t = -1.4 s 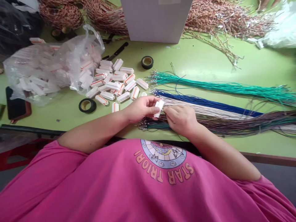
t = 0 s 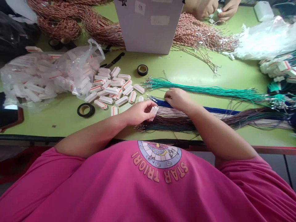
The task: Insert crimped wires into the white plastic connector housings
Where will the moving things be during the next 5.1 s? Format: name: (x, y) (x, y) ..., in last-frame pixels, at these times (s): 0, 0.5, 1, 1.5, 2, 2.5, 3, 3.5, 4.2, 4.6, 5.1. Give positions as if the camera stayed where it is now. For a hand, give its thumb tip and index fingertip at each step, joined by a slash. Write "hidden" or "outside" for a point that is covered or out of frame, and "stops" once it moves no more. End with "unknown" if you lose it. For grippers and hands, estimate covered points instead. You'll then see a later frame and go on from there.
white plastic connector housing: (154, 111) (155, 111) (155, 110) (155, 110) (153, 108) (154, 113) (153, 112) (156, 112) (156, 111) (156, 111) (158, 106)
single blue crimped wire: (167, 99) (175, 105) (165, 109) (163, 110) hidden hidden hidden hidden hidden hidden (168, 107)
single green crimped wire: hidden hidden hidden hidden hidden (175, 90) (182, 86) (183, 92) (164, 109) (164, 109) (168, 106)
left hand: (157, 115)/(157, 109) (159, 112)/(159, 105) (158, 111)/(159, 103) (159, 114)/(159, 105) (157, 112)/(157, 105) (157, 114)/(158, 109) (157, 114)/(158, 108) (158, 113)/(159, 106) (159, 112)/(159, 105) (159, 113)/(160, 105) (160, 115)/(159, 102)
right hand: (168, 98)/(166, 99) (166, 105)/(160, 103) (165, 109)/(162, 112) (164, 110)/(166, 116) (167, 95)/(167, 99) (177, 90)/(174, 92) (186, 86)/(183, 87) (185, 95)/(184, 98) (167, 110)/(163, 113) (164, 111)/(164, 115) (170, 106)/(174, 110)

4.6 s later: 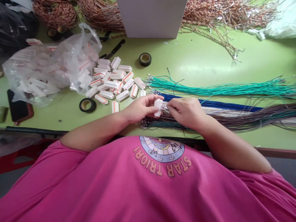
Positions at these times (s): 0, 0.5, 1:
white plastic connector housing: (158, 107) (160, 101) (217, 53)
single blue crimped wire: hidden (172, 103) (219, 91)
single green crimped wire: (167, 105) (172, 101) (218, 91)
left hand: (162, 110)/(163, 100) (162, 112)/(162, 97) (153, 122)/(158, 121)
right hand: (168, 107)/(168, 111) (174, 101)/(179, 106) (211, 52)/(220, 62)

